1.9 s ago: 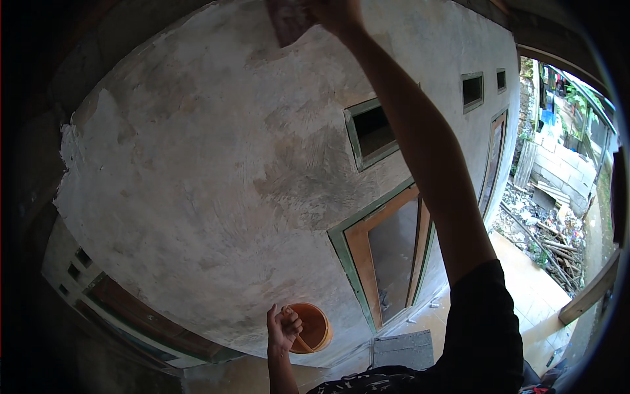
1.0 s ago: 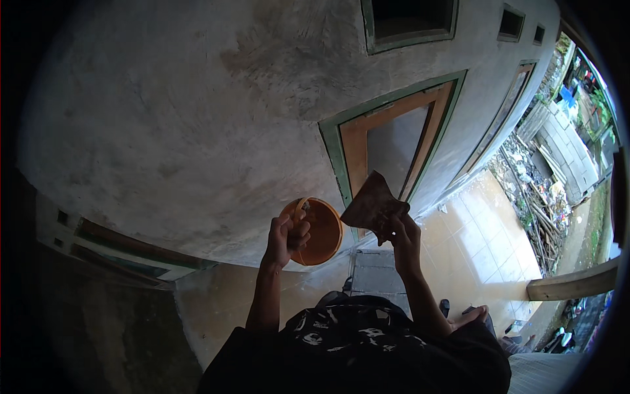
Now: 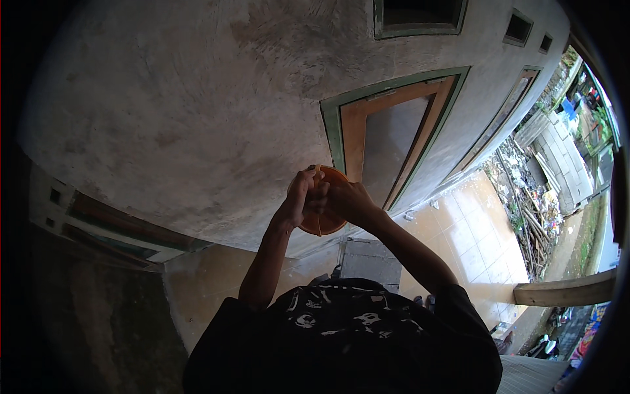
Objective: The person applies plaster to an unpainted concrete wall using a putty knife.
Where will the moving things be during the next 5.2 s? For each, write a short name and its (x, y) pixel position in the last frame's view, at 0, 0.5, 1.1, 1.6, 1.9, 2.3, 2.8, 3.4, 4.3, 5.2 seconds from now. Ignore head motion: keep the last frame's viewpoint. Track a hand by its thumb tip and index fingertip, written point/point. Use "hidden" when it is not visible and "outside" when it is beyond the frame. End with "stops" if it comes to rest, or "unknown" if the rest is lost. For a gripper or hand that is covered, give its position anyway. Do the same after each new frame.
wide putty knife: hidden hidden hidden hidden hidden hidden hidden (335, 192) (345, 201) (349, 188)
left hand: (311, 170)/(320, 180) (317, 171)/(322, 181) (319, 173)/(318, 184) (314, 175)/(310, 184) (323, 170)/(322, 179) (323, 169)/(330, 182) (320, 168)/(323, 178) (311, 158)/(320, 170) (297, 165)/(308, 179) (306, 178)/(316, 185)
right hand: (325, 202)/(329, 197) (319, 213)/(323, 209) (318, 218)/(319, 211) (314, 213)/(318, 209) (316, 203)/(313, 203) (319, 209)/(324, 205) (321, 200)/(326, 195) (333, 192)/(336, 189) (363, 204)/(361, 201) (360, 193)/(360, 186)

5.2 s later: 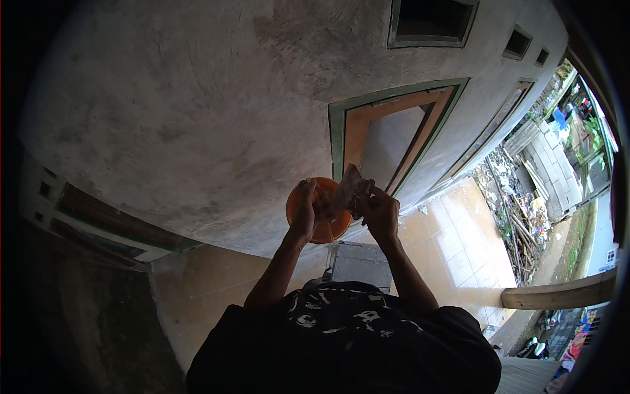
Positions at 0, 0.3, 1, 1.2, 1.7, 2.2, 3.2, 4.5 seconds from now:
orange plastic bucket: (319, 211) (318, 213) (319, 210) (320, 212) (319, 215) (306, 216) (300, 203) (300, 202)
wide putty knife: (351, 191) (346, 187) (340, 180) (342, 176) (352, 169) (359, 174) (335, 190) (322, 184)
left hand: (310, 180)/(319, 187) (312, 184)/(322, 190) (312, 188)/(331, 191) (313, 190)/(331, 192) (313, 192)/(328, 195) (294, 189)/(307, 199) (280, 164)/(292, 181) (273, 163)/(293, 178)
right hand: (362, 196)/(362, 190) (354, 190)/(355, 186) (345, 187)/(349, 182) (349, 188)/(353, 178) (362, 186)/(368, 175) (380, 185)/(378, 182) (358, 198)/(354, 186) (340, 201)/(341, 199)

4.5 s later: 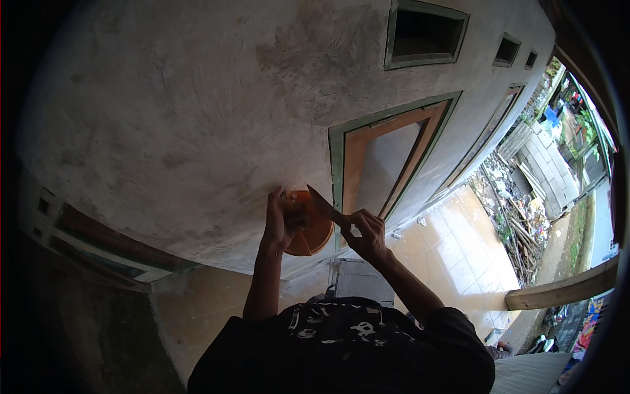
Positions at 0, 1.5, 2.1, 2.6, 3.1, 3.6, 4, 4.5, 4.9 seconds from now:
orange plastic bucket: (304, 224) (309, 221) (309, 222) (313, 221) (312, 225) (313, 223) (314, 224) (316, 225) (321, 227)
wide putty knife: (325, 206) (329, 210) (341, 197) (331, 209) (344, 203) (354, 195) (353, 204) (360, 198) (357, 196)
right hand: (343, 221)/(344, 220) (347, 225)/(351, 223) (356, 220)/(363, 220) (354, 221)/(362, 221) (360, 222)/(363, 215) (367, 217)/(367, 209) (367, 220)/(367, 212) (366, 212)/(367, 208) (361, 210)/(364, 207)

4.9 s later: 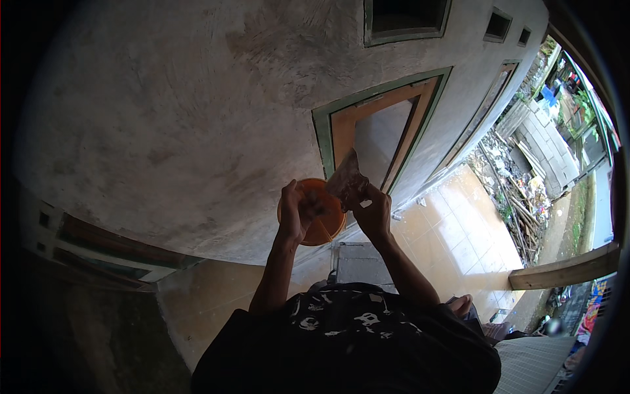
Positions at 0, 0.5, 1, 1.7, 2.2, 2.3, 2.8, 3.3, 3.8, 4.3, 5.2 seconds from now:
orange plastic bucket: (311, 212) (308, 210) (307, 211) (304, 211) (303, 209) (303, 208) (302, 209) (302, 210) (309, 214) (306, 215) (295, 222)
wide putty knife: (346, 178) (349, 177) (340, 177) (335, 184) (337, 183) (337, 184) (337, 188) (334, 185) (356, 162) (392, 132) outside
left hand: (290, 180)/(309, 189) (289, 179)/(306, 187) (282, 176)/(298, 187) (276, 175)/(293, 186) (276, 174)/(294, 185) (276, 173)/(293, 185) (274, 175)/(290, 185) (276, 175)/(293, 185) (279, 181)/(295, 193) (281, 184)/(292, 196) (262, 191)/(274, 203)
right hand: (352, 192)/(354, 189) (357, 195)/(360, 187) (365, 185)/(366, 176) (362, 185)/(364, 180) (362, 191)/(365, 185) (361, 192)/(365, 186) (361, 197)/(363, 190) (356, 194)/(359, 188) (375, 177)/(371, 170) (406, 155)/(396, 157) outside

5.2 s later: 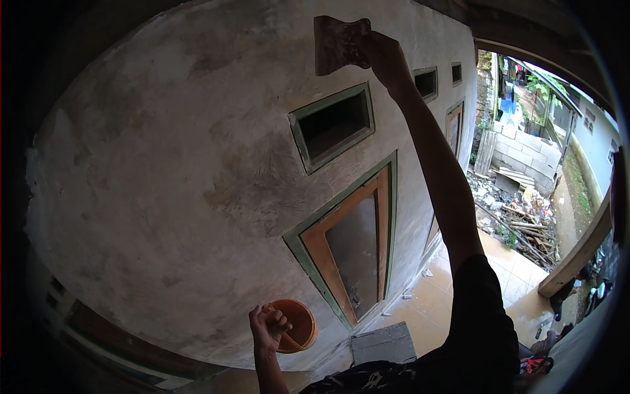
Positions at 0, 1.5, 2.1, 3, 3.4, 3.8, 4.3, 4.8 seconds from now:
orange plastic bucket: (289, 326) (284, 324) (284, 324) (282, 328) (277, 329) (280, 331) (276, 329) (282, 328)
wide putty knife: (337, 44) (217, 11) (267, 12) outside (192, 15) (294, 19) (339, 3) (214, 21)
left hand: (257, 305)/(269, 313) (250, 303)/(262, 310) (248, 305)/(262, 311) (244, 308)/(259, 315) stops
right hand: (358, 38)/(354, 41) (230, 21)/(233, 23) (287, 2)/(297, 5) (303, 5)/(308, 11) (211, 23)/(220, 29) (310, 10)/(314, 15) (344, 13)/(347, 17) (226, 8)/(228, 16)

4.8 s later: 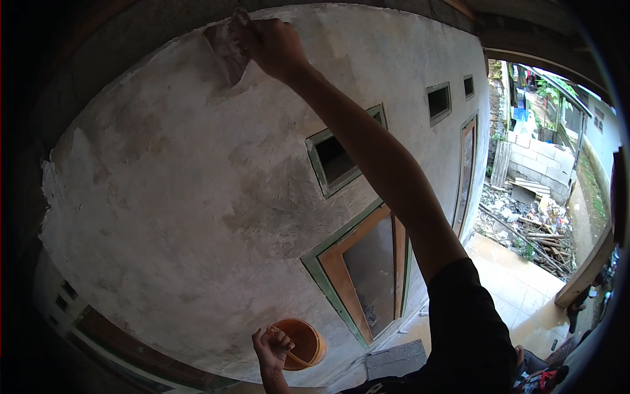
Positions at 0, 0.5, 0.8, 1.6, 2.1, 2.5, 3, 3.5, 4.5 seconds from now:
wide putty knife: (228, 48) (361, 19) (312, 17) (272, 36) (308, 13) (178, 55) (295, 25) (342, 26) (251, 45)
right hand: (239, 35)/(241, 43) (363, 4)/(371, 17) (313, 26)/(317, 30) (288, 18)/(298, 29) (307, 18)/(314, 26) (182, 44)/(191, 50) (311, 9)/(318, 20) (351, 7)/(356, 21) (266, 23)/(272, 33)

